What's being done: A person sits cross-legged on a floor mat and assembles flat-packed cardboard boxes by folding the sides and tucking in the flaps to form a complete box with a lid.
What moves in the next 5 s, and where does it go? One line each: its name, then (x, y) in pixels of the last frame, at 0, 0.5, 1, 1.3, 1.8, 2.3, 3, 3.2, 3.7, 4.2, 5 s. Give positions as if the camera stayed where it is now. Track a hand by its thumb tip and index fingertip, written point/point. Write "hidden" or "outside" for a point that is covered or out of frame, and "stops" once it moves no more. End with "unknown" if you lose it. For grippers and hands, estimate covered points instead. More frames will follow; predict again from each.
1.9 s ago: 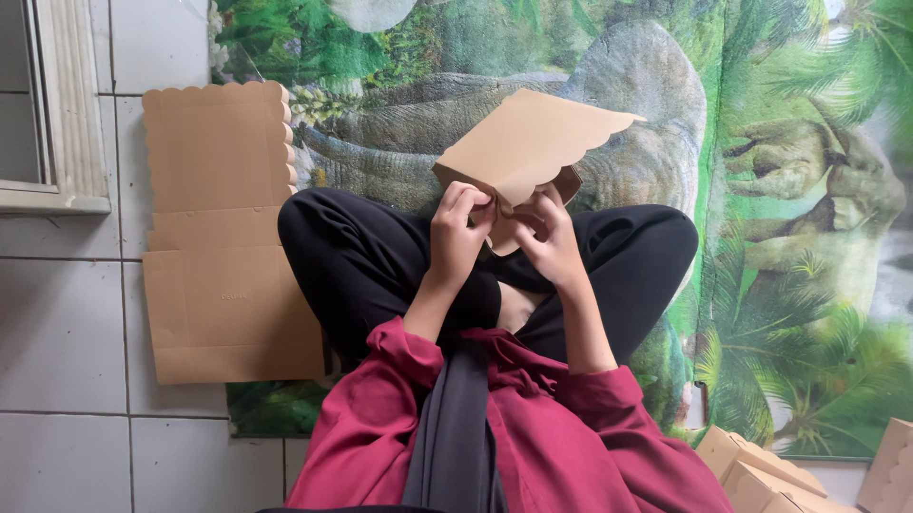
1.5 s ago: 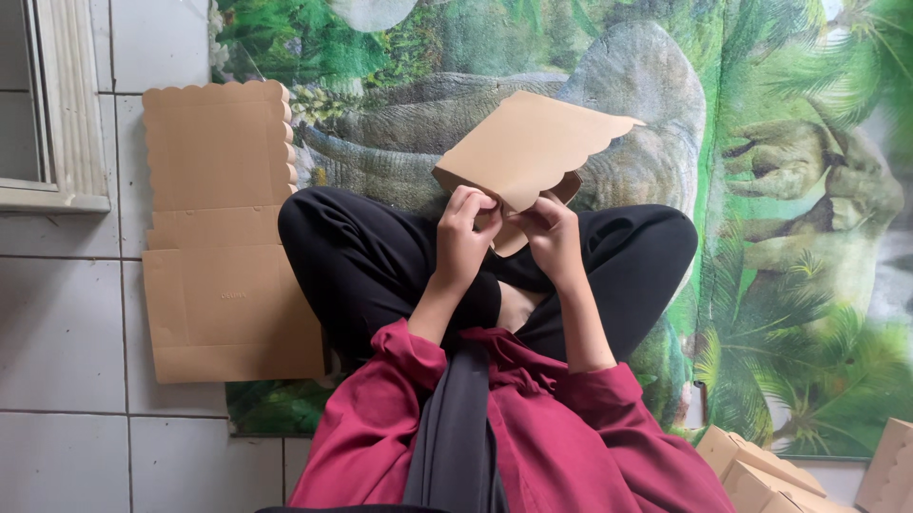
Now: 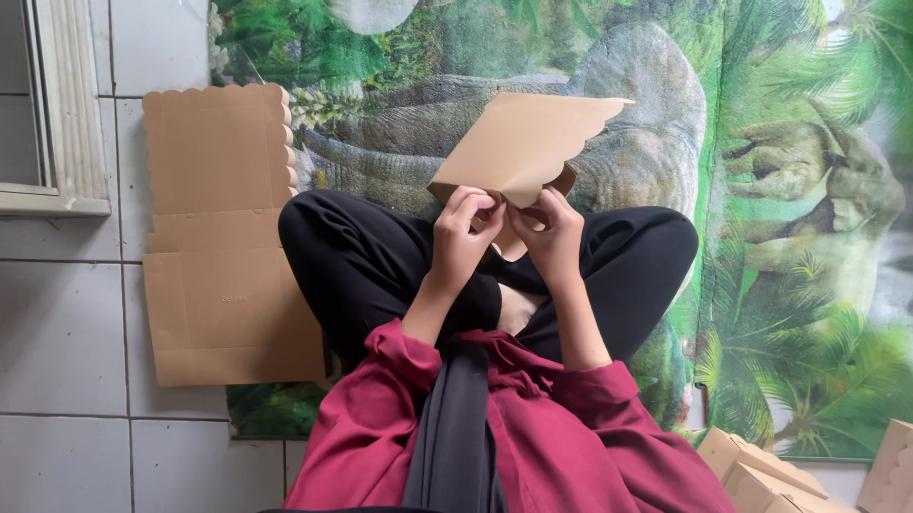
brown cardboard box with scalloped lid: (518, 151) (514, 153) (516, 149) (515, 147) (508, 143) (510, 146) (510, 144) (510, 141) (509, 145) (497, 148) (498, 145)
left hand: (503, 205)/(493, 210) (506, 206)/(498, 211) (502, 202)/(499, 210) (499, 202)/(493, 205) (505, 201)/(492, 208) (501, 201)/(491, 208) (499, 198)/(489, 200) (505, 191)/(492, 195) (494, 191)/(485, 199) (476, 205)/(471, 212) (495, 213)/(494, 187)
right hand: (509, 206)/(527, 207) (508, 212)/(514, 210) (505, 213)/(517, 209) (502, 207)/(510, 201) (515, 198)/(527, 201) (507, 205)/(515, 205) (506, 204)/(515, 204) (503, 197)/(518, 199) (492, 202)/(503, 202) (485, 213)/(493, 208) (493, 205)/(490, 203)

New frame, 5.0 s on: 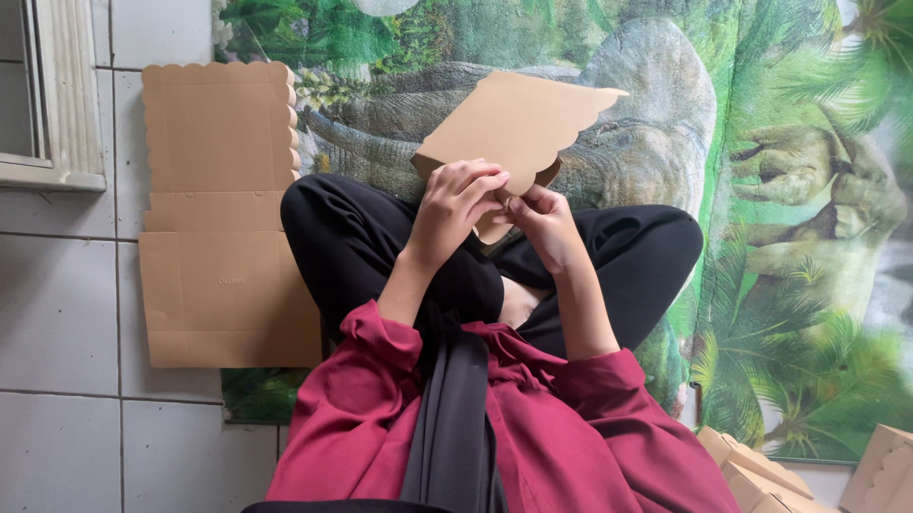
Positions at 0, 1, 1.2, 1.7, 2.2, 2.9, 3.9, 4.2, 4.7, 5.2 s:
brown cardboard box with scalloped lid: (511, 135) (510, 135) (509, 134) (507, 131) (504, 134) (499, 136) (493, 135) stops
left hand: (504, 205)/(505, 178) (516, 190)/(515, 202) (515, 188)/(513, 203) (506, 193)/(504, 204) (502, 194)/(496, 200) (467, 200)/(464, 203) (458, 190)/(453, 199) (459, 188)/(453, 197) (464, 188)/(454, 191) (451, 188)/(450, 192)
right hand: (503, 196)/(500, 194) (513, 203)/(518, 201) (513, 198)/(516, 201) (506, 204)/(509, 202) (500, 203)/(512, 202) (490, 193)/(503, 206) (472, 201)/(480, 196) stops

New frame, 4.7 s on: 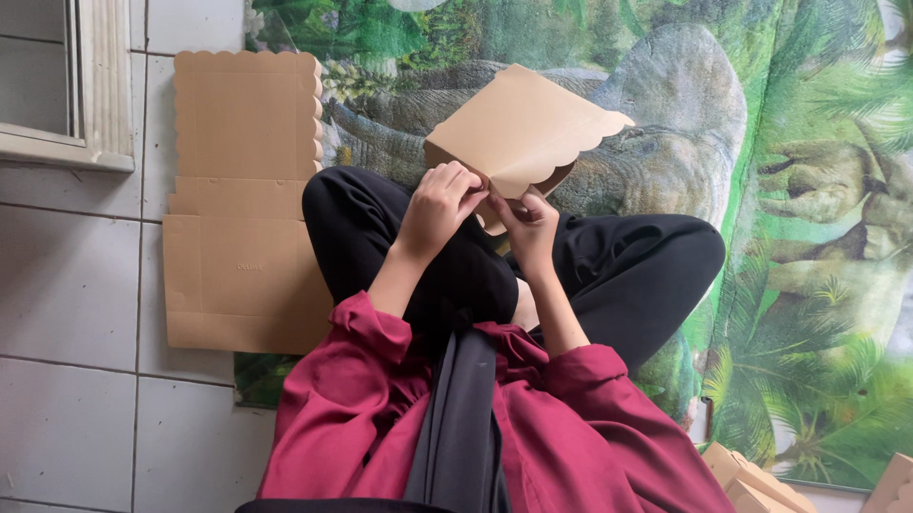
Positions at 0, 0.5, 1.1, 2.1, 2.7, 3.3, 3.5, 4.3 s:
left hand: (485, 188)/(476, 190) (473, 186)/(472, 191) (478, 195)/(473, 198) (487, 180)/(482, 171) (499, 192)/(475, 185) (497, 183)/(505, 176) (496, 181)/(500, 173) (542, 146)/(530, 156)
right hand: (493, 200)/(502, 201) (489, 198)/(500, 195) (492, 203)/(501, 201) (505, 186)/(502, 176) (508, 185)/(518, 187) (500, 195)/(515, 203) (507, 189)/(517, 193) (542, 138)/(550, 129)

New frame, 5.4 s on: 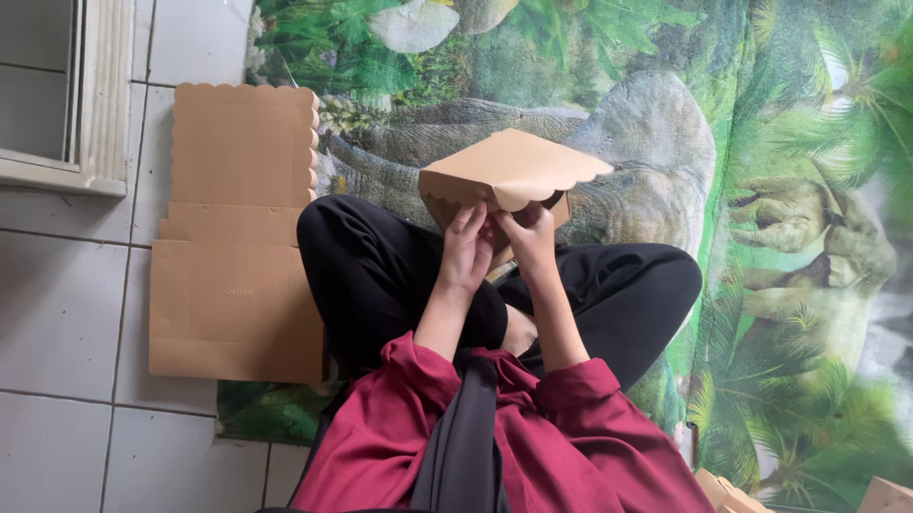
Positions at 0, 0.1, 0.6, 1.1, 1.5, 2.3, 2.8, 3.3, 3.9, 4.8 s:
brown cardboard box with scalloped lid: (505, 175) (504, 177) (517, 185) (514, 179) (513, 179) (500, 194) (512, 194) (490, 175) stops
left hand: (483, 204)/(485, 209) (487, 203)/(486, 203) (519, 200)/(515, 211) (512, 201)/(507, 206) (512, 205)/(506, 210) (449, 230)/(447, 232) (448, 195)/(446, 189) (511, 246)/(504, 228) (505, 245)/(501, 231) (490, 246)/(482, 248)
right hand: (493, 211)/(496, 195) (494, 214)/(497, 195) (501, 217)/(519, 194) (500, 221)/(517, 201) (504, 223)/(522, 207) (570, 242)/(562, 240) (573, 222)/(568, 211) (524, 222)/(530, 217) (518, 231)/(524, 218) (522, 228)/(535, 210)

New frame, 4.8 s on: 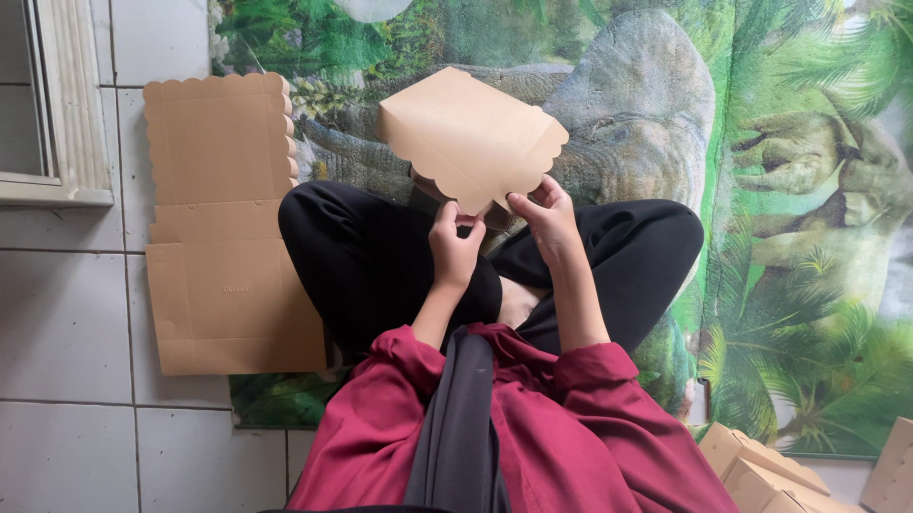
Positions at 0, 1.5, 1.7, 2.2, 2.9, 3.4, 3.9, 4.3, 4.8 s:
brown cardboard box with scalloped lid: (472, 140) (480, 126) (479, 125) (482, 126) (483, 134) (489, 122) stops
left hand: (477, 219)/(468, 222) (505, 197)/(497, 196) (506, 191)/(499, 194) (512, 191)/(502, 196) (514, 202)/(507, 206) (503, 199)/(497, 194) (504, 203)/(503, 202) (500, 200)/(499, 199) (504, 210)/(496, 209)
right hand: (507, 197)/(521, 177) (509, 189)/(511, 185) (513, 188)/(515, 181) (512, 191)/(510, 184) (514, 199)/(518, 195) (524, 202)/(534, 202) (514, 195)/(512, 198) stops

